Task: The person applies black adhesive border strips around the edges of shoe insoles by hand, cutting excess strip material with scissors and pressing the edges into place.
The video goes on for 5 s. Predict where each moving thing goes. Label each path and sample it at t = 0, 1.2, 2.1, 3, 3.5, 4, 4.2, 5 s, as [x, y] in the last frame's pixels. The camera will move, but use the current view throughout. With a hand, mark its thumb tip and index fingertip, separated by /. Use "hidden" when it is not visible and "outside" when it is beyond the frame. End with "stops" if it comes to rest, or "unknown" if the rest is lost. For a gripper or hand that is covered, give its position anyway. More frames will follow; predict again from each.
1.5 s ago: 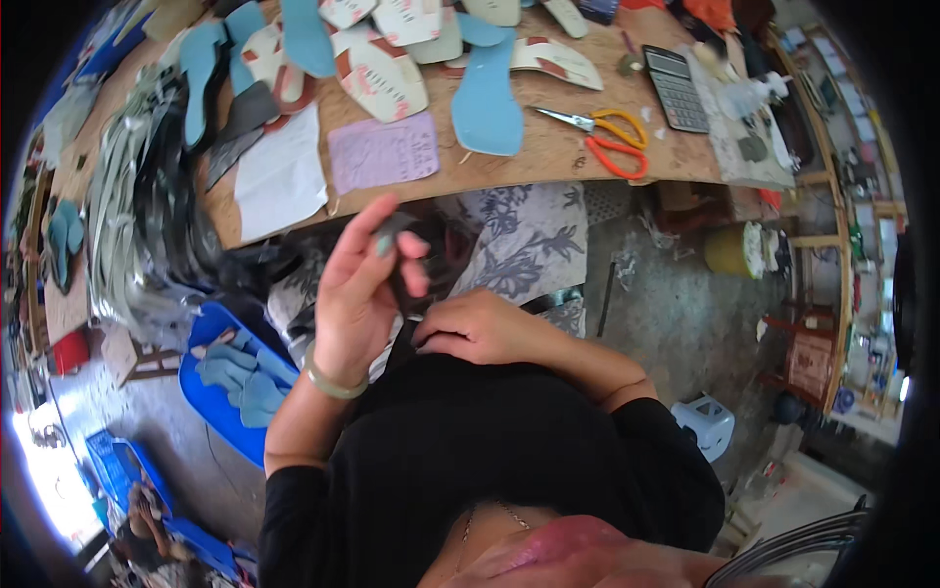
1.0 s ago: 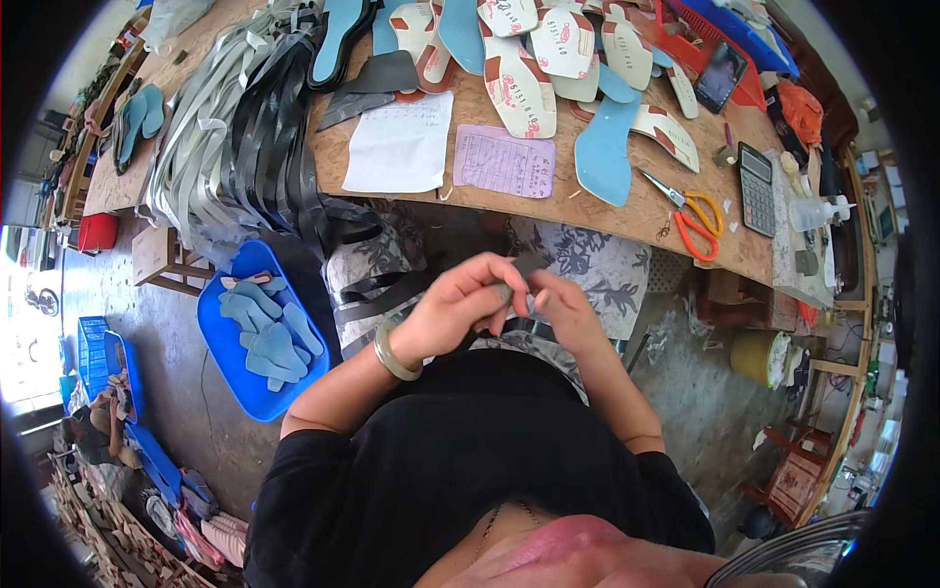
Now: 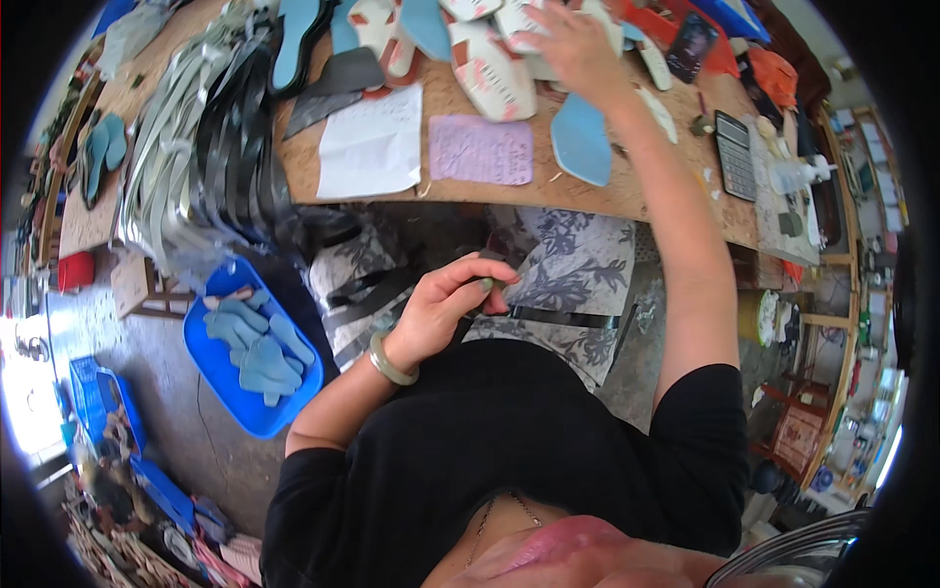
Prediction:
blue insole with white printed back: [521, 22] [680, 102] [520, 291] [488, 208] [484, 226] [432, 273] [426, 294] [485, 246]
black border strip: [473, 301] [473, 276] [520, 224] [558, 199] [541, 236] [515, 304] [515, 312] [545, 280]
left hand: [484, 287]/[511, 278] [495, 262]/[505, 208] [501, 286]/[528, 261] [477, 175]/[489, 161] [471, 198]/[489, 185] [454, 276]/[467, 247] [452, 295]/[462, 265] [482, 249]/[480, 201]
right hand: [552, 45]/[531, 25] [807, 99]/[815, 78] [536, 201]/[522, 190] [561, 180]/[554, 154] [540, 209]/[534, 189] [518, 299]/[523, 281] [509, 309]/[519, 294] [529, 237]/[551, 227]

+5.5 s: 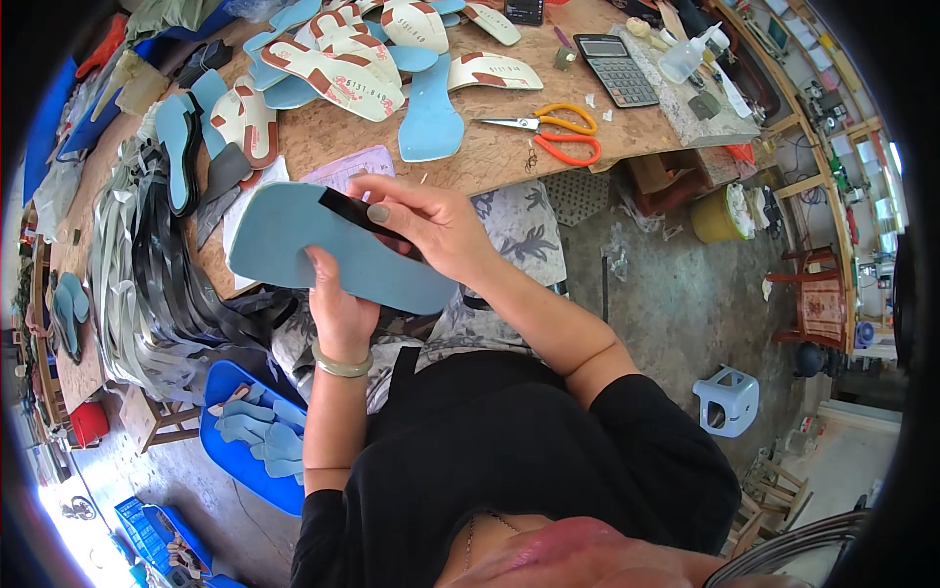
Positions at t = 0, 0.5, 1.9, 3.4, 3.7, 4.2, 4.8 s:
blue insole with white printed back: [338, 247] [321, 263] [364, 248] [299, 258] [293, 267] [267, 277] [320, 262]
black border strip: [367, 220] [354, 240] [397, 241] [340, 244] [332, 254] [307, 267] [373, 246]
left hand: [304, 244]/[348, 193] [282, 261]/[341, 218] [336, 226]/[363, 202] [330, 260]/[335, 240] [335, 258]/[336, 248] [309, 282]/[316, 264] [377, 293]/[382, 306]
right hand: [372, 220]/[360, 214] [374, 248]/[365, 244] [378, 256]/[372, 243] [384, 270]/[380, 264] [383, 272]/[377, 260] [387, 294]/[380, 287] [424, 257]/[423, 246]

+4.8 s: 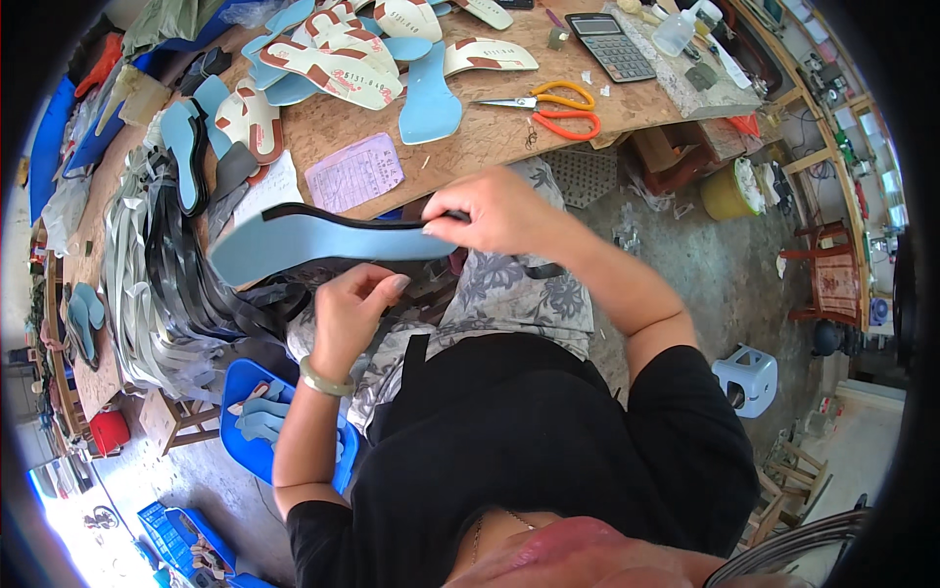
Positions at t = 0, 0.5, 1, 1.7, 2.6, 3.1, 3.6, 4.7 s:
blue insole with white printed back: [331, 240] [352, 247] [380, 271] [373, 255] [304, 255] [320, 257] [314, 263] [331, 264]
black border strip: [382, 222] [419, 166] [410, 164] [346, 186] [277, 212] [285, 213] [271, 230] [288, 219]
left hand: [388, 269]/[393, 284] [415, 209]/[405, 220] [429, 214]/[429, 206] [321, 194]/[348, 175] [256, 206]/[240, 185] [344, 232]/[342, 211] [322, 232]/[334, 221] [369, 235]/[367, 226]
right hand: [433, 231]/[431, 221] [415, 157]/[401, 159] [440, 144]/[436, 130] [388, 209]/[378, 198] [350, 218]/[337, 207] [351, 228]/[341, 220] [386, 226]/[381, 226] [382, 242]/[387, 243]

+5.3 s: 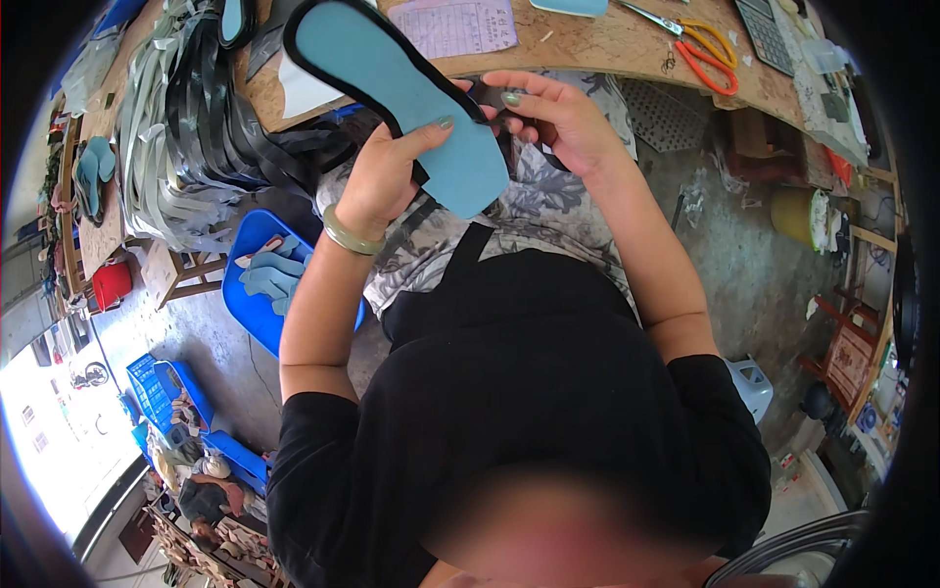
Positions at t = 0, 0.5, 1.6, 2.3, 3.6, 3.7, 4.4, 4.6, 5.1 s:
blue insole with white printed back: [404, 103] [533, 181] [508, 238] [510, 226] [431, 83] [433, 78] [419, 109] [414, 121] [434, 34]
black border strip: [382, 25] [578, 175] [547, 255] [554, 242] [387, 7] [389, 1] [420, 9] [419, 15] outside
orange and yellow scissors: [693, 46] [689, 42] [549, 107] [572, 226] [693, 39] stops
left hand: [449, 122]/[468, 91] [473, 157]/[505, 105] [496, 173]/[483, 138] [484, 167]/[476, 134] [475, 98]/[484, 84] [477, 94]/[486, 80] [303, 25]/[446, 16] [333, 14]/[444, 36] [293, 54]/[367, 10]
right hand: [511, 96]/[487, 86] [718, 45]/[717, 18] [513, 119]/[530, 75] [551, 267]/[550, 195] [695, 42]/[683, 17] [689, 34]/[678, 11] [478, 113]/[471, 128] [459, 13]/[414, 28] outside

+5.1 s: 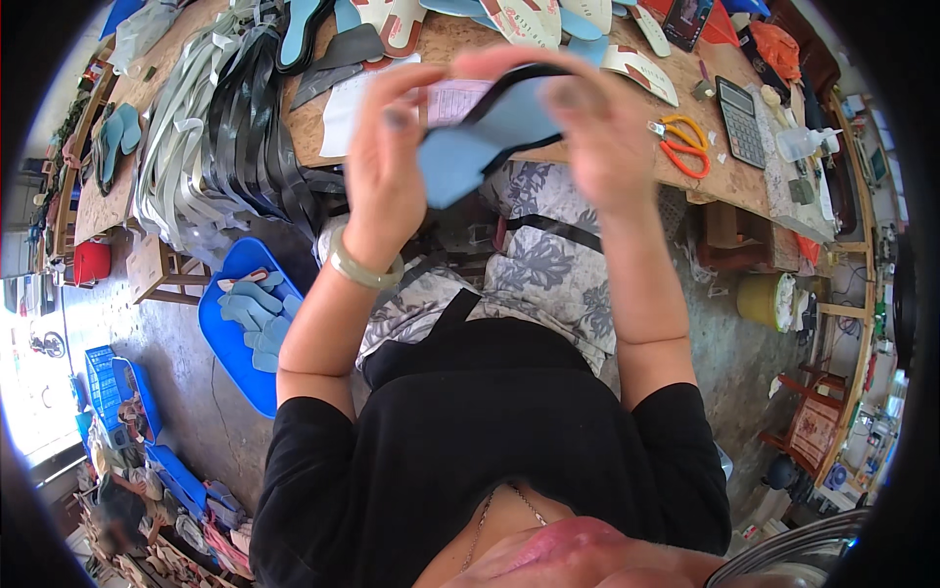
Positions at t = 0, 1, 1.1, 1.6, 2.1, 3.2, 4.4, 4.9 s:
blue insole with white printed back: [492, 129] [441, 165] [427, 157] [423, 144] [427, 126] [390, 113] [440, 70] [310, 59]
black border strip: [521, 73] [483, 219] [471, 200] [477, 204] [470, 169] [367, 168] [408, 144] [293, 136]
left hand: [378, 108]/[429, 85] [426, 121]/[463, 107] [404, 107]/[447, 96] [393, 125]/[468, 117] [388, 147]/[416, 127] [433, 158]/[438, 149] [408, 156]/[394, 110] [279, 106]/[341, 77]
right hand: [562, 89]/[492, 68] [474, 176]/[455, 190] [468, 210]/[456, 230] [456, 224]/[457, 232] [449, 229]/[453, 206] [445, 99]/[465, 50] [444, 81]/[438, 89] [526, 126]/[482, 130]

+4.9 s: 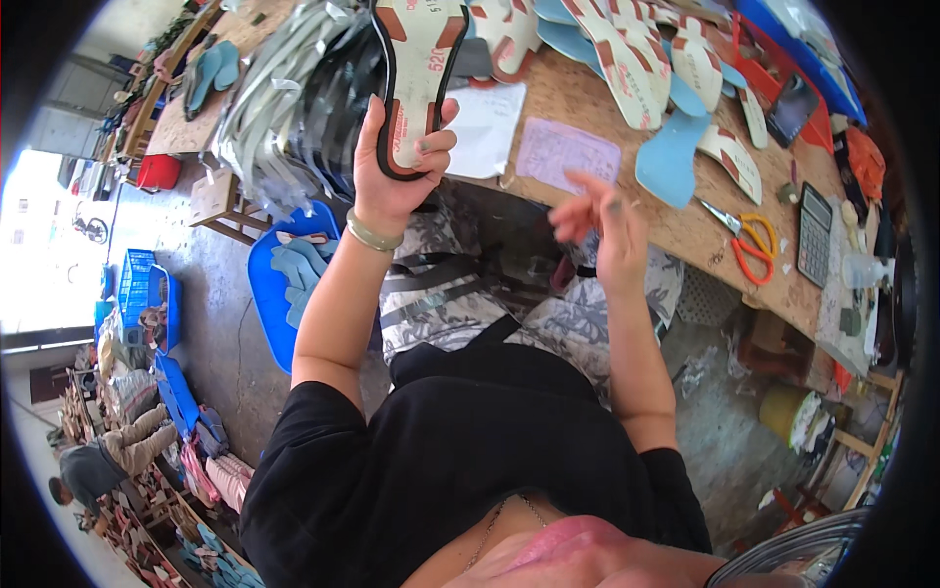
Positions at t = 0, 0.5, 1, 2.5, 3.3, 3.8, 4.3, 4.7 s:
blue insole with white printed back: [417, 73] [409, 45] outside [428, 17] stops
blue insole with white printed back: [671, 153] [671, 153] [671, 153] [671, 153] [616, 162] [525, 170] [517, 219] [466, 232]
black border strip: [385, 147] [383, 116] [443, 0] [422, 43] stops
black border strip: [585, 272] [618, 287] [619, 293] [640, 278] [605, 304] [570, 279] [577, 242] [526, 300]
left hand: [379, 104]/[444, 92] [379, 73]/[420, 58] [431, 23]/[398, 12] [599, 252]/[608, 211] [539, 134]/[550, 112] [519, 155]/[536, 137] [508, 192]/[537, 193] [487, 257]/[508, 242]
right hand: [608, 194]/[567, 182] [650, 299]/[659, 285] [644, 329]/[653, 320] [659, 267]/[655, 252] [668, 261]/[669, 247] [585, 253]/[572, 240] [586, 234]/[584, 221] [552, 302]/[552, 285]

